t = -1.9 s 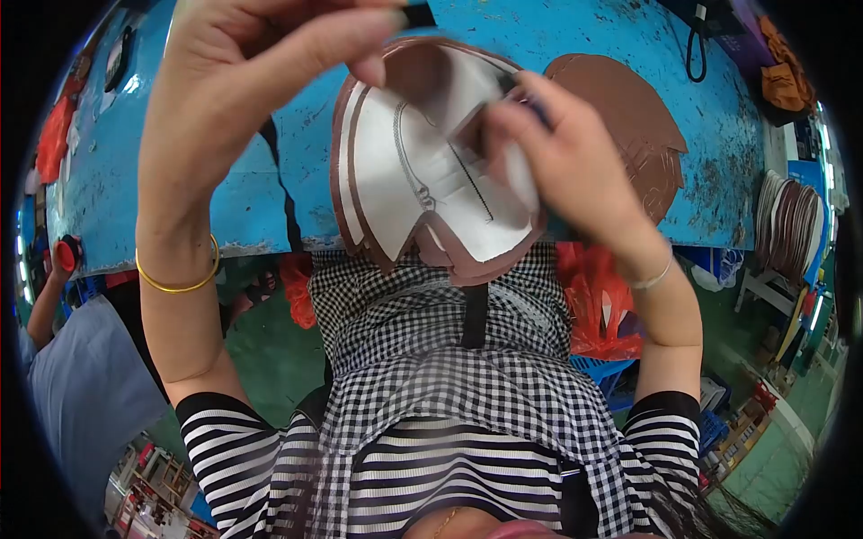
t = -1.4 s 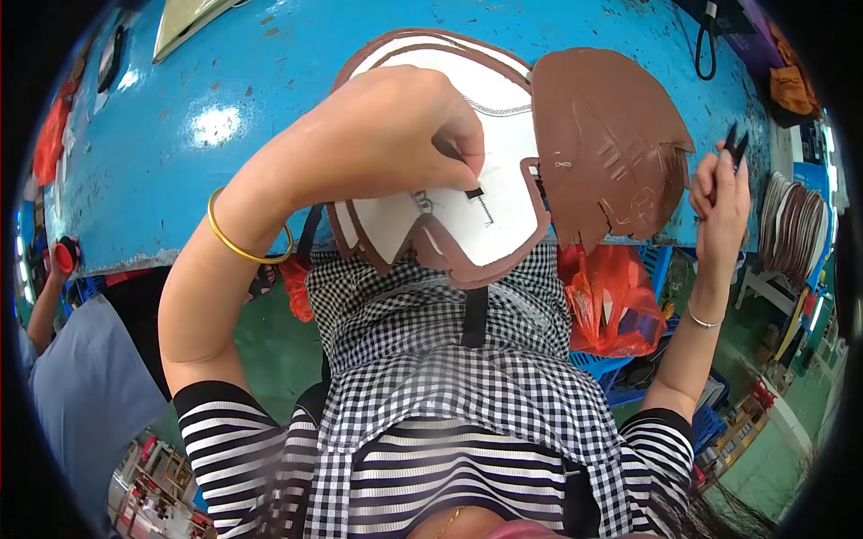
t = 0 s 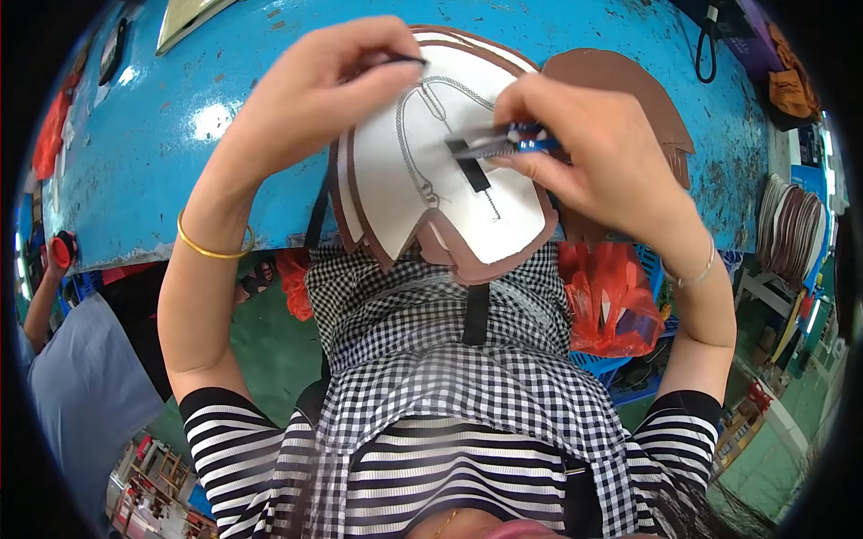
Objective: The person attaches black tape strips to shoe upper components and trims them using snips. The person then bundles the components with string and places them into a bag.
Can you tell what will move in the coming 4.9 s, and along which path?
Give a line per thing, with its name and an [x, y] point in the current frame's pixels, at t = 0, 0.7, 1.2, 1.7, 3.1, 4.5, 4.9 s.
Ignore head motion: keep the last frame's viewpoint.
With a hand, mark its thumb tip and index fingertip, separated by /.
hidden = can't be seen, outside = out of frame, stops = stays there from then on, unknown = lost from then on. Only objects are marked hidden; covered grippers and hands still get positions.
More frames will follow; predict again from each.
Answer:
black and blue thread snips: [512, 140] [614, 153] [665, 165] [496, 171] [389, 197] [725, 202] [723, 198]
long black tape strip: [396, 59] [378, 64] [434, 133] [442, 132] [330, 19] [404, 439] [394, 436]
brown shoe upper with white lining: [445, 151] [615, 111] [626, 140] [626, 140] [626, 140] hidden hidden
left hand: [410, 75]/[407, 75] [354, 81]/[379, 57] [442, 166]/[436, 149] [447, 143]/[435, 119] [294, 45]/[330, 44] outside outside
right hand: [496, 154]/[503, 126] [681, 107]/[639, 83] [657, 176]/[657, 157] [510, 178]/[510, 162] [446, 196]/[440, 167] [714, 191]/[709, 177] [710, 187]/[706, 176]

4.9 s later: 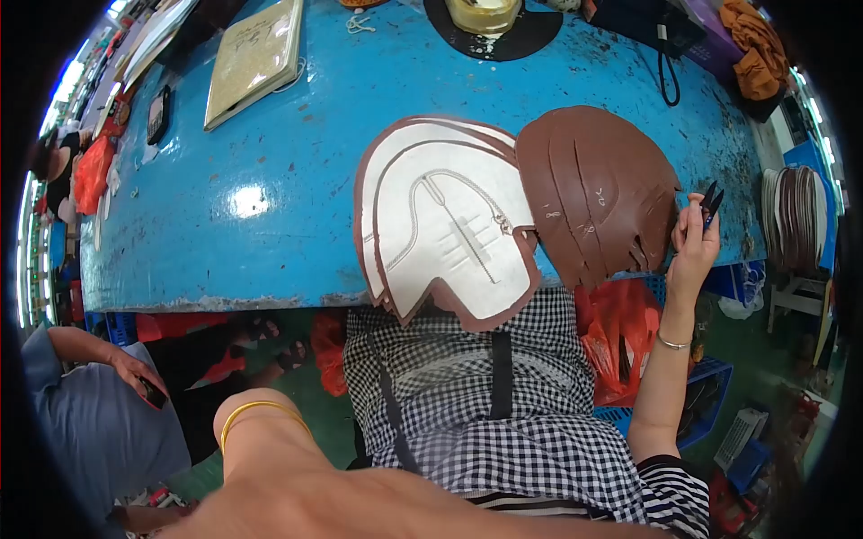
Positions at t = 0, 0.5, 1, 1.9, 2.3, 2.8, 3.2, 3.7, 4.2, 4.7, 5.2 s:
black and blue thread snips: [708, 208] [706, 206] [705, 206] [704, 205] [705, 205] [704, 208] [698, 199] [758, 209] hidden hidden hidden
long black tape strip: [388, 402] [397, 395] [405, 392] [395, 401] [383, 425] [374, 426] [284, 288] [310, 221] [309, 229] stops
left hand: outside outside outside outside outside outside [277, 290]/[293, 293] [303, 227]/[315, 227] [305, 238]/[317, 239] stops
right hand: [694, 202]/[689, 193] [692, 201]/[687, 192] [691, 204]/[687, 194] [691, 201]/[685, 191] [691, 200]/[685, 191] [689, 206]/[685, 196] [686, 200]/[679, 193] [754, 196]/[744, 175] unknown

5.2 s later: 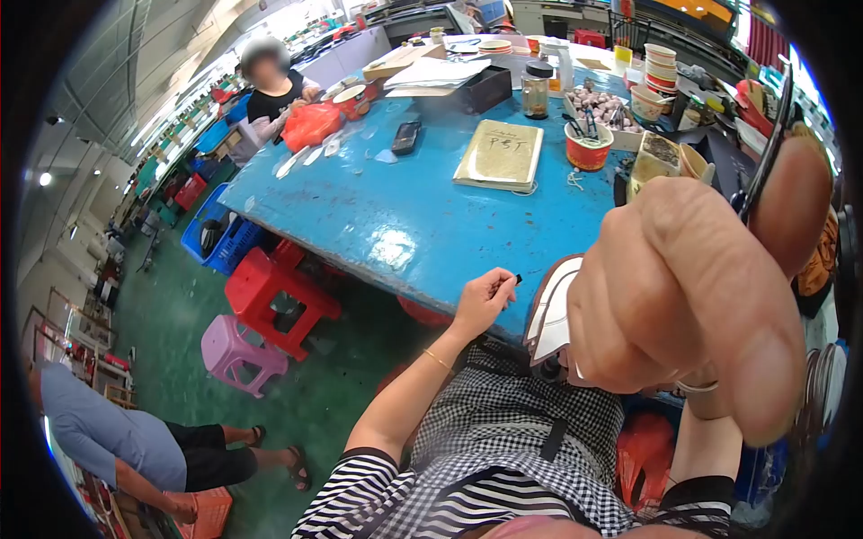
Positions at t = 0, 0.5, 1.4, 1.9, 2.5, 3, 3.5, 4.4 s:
black and blue thread snips: [769, 151] [566, 271] [546, 328] [509, 400] [563, 401] [567, 420] [741, 390] [658, 396]
long black tape strip: [515, 280] [515, 279] [516, 279] [517, 281] [514, 315] [527, 421] [572, 404] [499, 334]
left hand: [513, 279]/[514, 286] [512, 280]/[513, 285] [511, 280]/[512, 287] [513, 282]/[514, 288] [508, 322]/[514, 319] [533, 428]/[532, 422] [442, 401]/[437, 412] [353, 226]/[362, 213]
right hand: [763, 87]/[743, 408] [551, 268]/[538, 341] [541, 334]/[516, 366] [495, 404]/[486, 419] [540, 402]/[535, 393] [543, 420]/[545, 422] [735, 380]/[727, 377] [626, 392]/[619, 396]

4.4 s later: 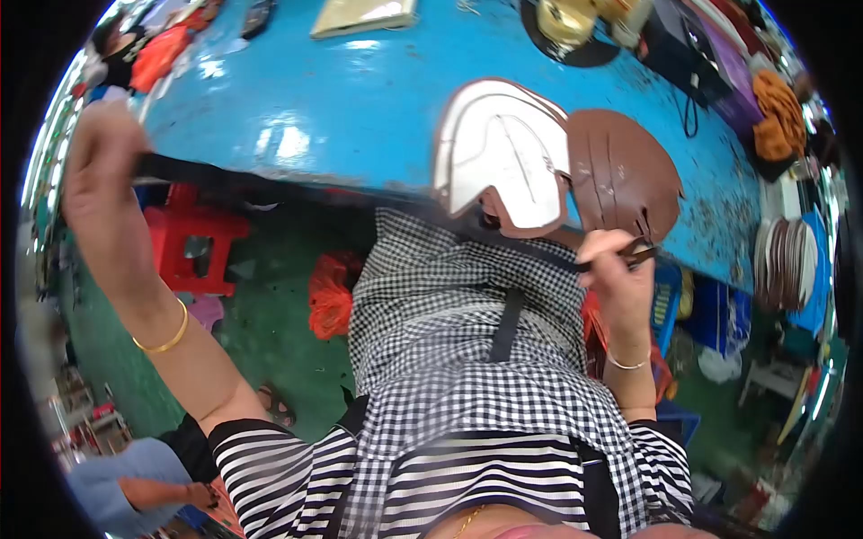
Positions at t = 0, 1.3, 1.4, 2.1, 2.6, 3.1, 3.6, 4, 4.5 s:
black and blue thread snips: [636, 253] [628, 146] [614, 150] [551, 187] [552, 146] [536, 170] [608, 133] [716, 177] [525, 161]
long black tape strip: [364, 199] [496, 131] [510, 148] [517, 151] [514, 146] [497, 82] [504, 52] [503, 131] [504, 129]
brown shoe upper with white lining: [510, 159] [510, 159] [510, 159] [510, 159] [510, 159] [510, 159] [579, 131] [626, 142] [626, 142]
left hand: [121, 139]/[132, 115] [501, 153]/[501, 147] [510, 160]/[509, 153] [514, 150]/[508, 135] [505, 138]/[503, 131] [499, 87]/[500, 91] [482, 45]/[489, 47] [503, 141]/[501, 134] [501, 131]/[497, 115]
right hand: [591, 249]/[582, 255] [616, 149]/[622, 141] [604, 155]/[604, 149] [565, 188]/[560, 172] [548, 156]/[553, 141] [546, 173]/[545, 152] [589, 132]/[580, 144] [708, 182]/[706, 173] [544, 166]/[544, 152]

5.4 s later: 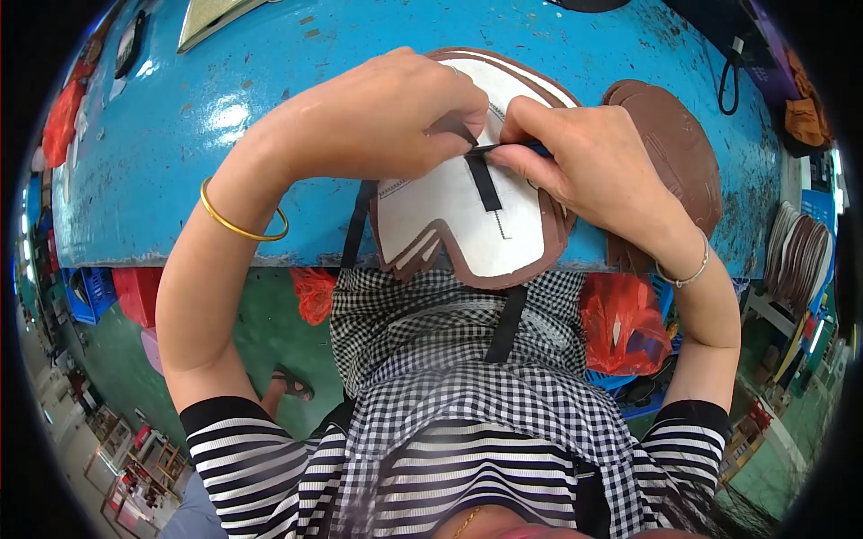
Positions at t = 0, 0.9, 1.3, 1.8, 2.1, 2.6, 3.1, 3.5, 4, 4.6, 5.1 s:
black and blue thread snips: [504, 147] [704, 180] [751, 198] [528, 211] [508, 160] [514, 146] [447, 224] [568, 200] [693, 184] [515, 174] [498, 134]
long black tape strip: [458, 129] [448, 134] [482, 165] [479, 152] [470, 139] [454, 125] [313, 166] [466, 99] [472, 156] [464, 145] [445, 121]
brown shoe upper with white lining: [472, 175] [631, 128] [669, 152] [669, 152] [669, 152] [669, 152] [669, 152] hidden hidden hidden hidden
brown shoe upper with white lining: hidden [485, 167] [485, 167] [485, 167] [485, 167] [485, 167] [485, 167] [624, 112] [661, 143] stops
left hand: [447, 144]/[451, 125] [468, 164]/[467, 152] [487, 186]/[480, 170] [466, 151]/[453, 133] [465, 146]/[454, 129] [456, 144]/[448, 133] [335, 2]/outside [474, 113]/[472, 101] [476, 176]/[471, 165] [450, 138]/[437, 121] [449, 133]/[438, 118]
right hand: [501, 167]/[523, 138] [673, 154]/[655, 113] [741, 200]/[737, 181] [556, 200]/[549, 190] [532, 169]/[532, 151] [517, 158]/[545, 141] [501, 214]/[483, 187] [657, 138]/[637, 118] [680, 188]/[679, 168] [536, 177]/[527, 158] [492, 155]/[512, 124]

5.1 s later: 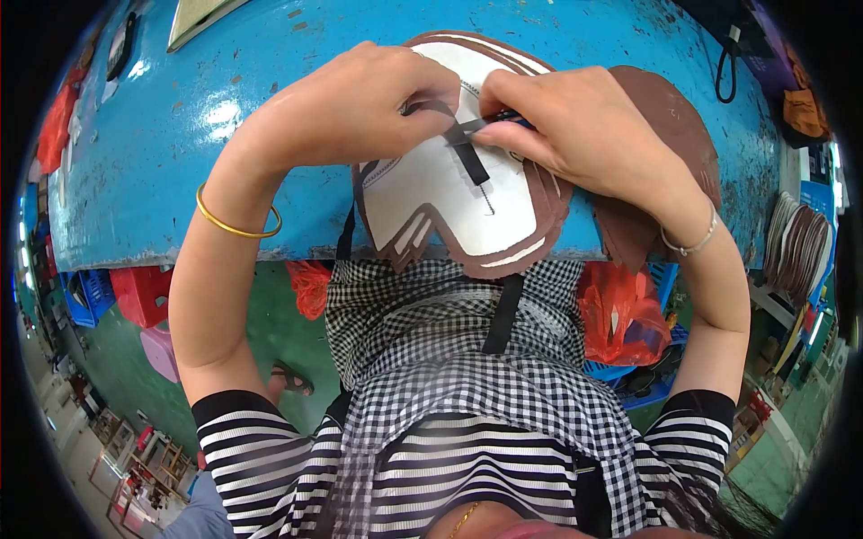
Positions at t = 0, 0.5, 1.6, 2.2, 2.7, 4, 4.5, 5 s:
black and blue thread snips: [488, 121] [430, 208] [657, 168] [502, 158] [491, 113] [579, 153] [761, 193] [517, 207]
long black tape strip: [434, 109] [302, 167] [462, 143] [460, 116] [448, 96] [438, 169] [468, 178] [482, 165]
brown shoe upper with white lining: hidden hidden [478, 143] [478, 143] [478, 143] [514, 137] [651, 153] [651, 153]
left hand: [437, 122]/[427, 106] [341, 1]/[374, 9] [466, 154]/[455, 140] [450, 108]/[436, 94] [441, 103]/[436, 90] [450, 188]/[449, 182] [474, 202]/[471, 189] [478, 168]/[473, 150]
right hand: [482, 142]/[503, 111] [474, 200]/[465, 171] [654, 179]/[654, 163] [523, 157]/[519, 139] [496, 125]/[521, 104] [551, 163]/[529, 171] [756, 202]/[747, 185] [551, 206]/[542, 193]

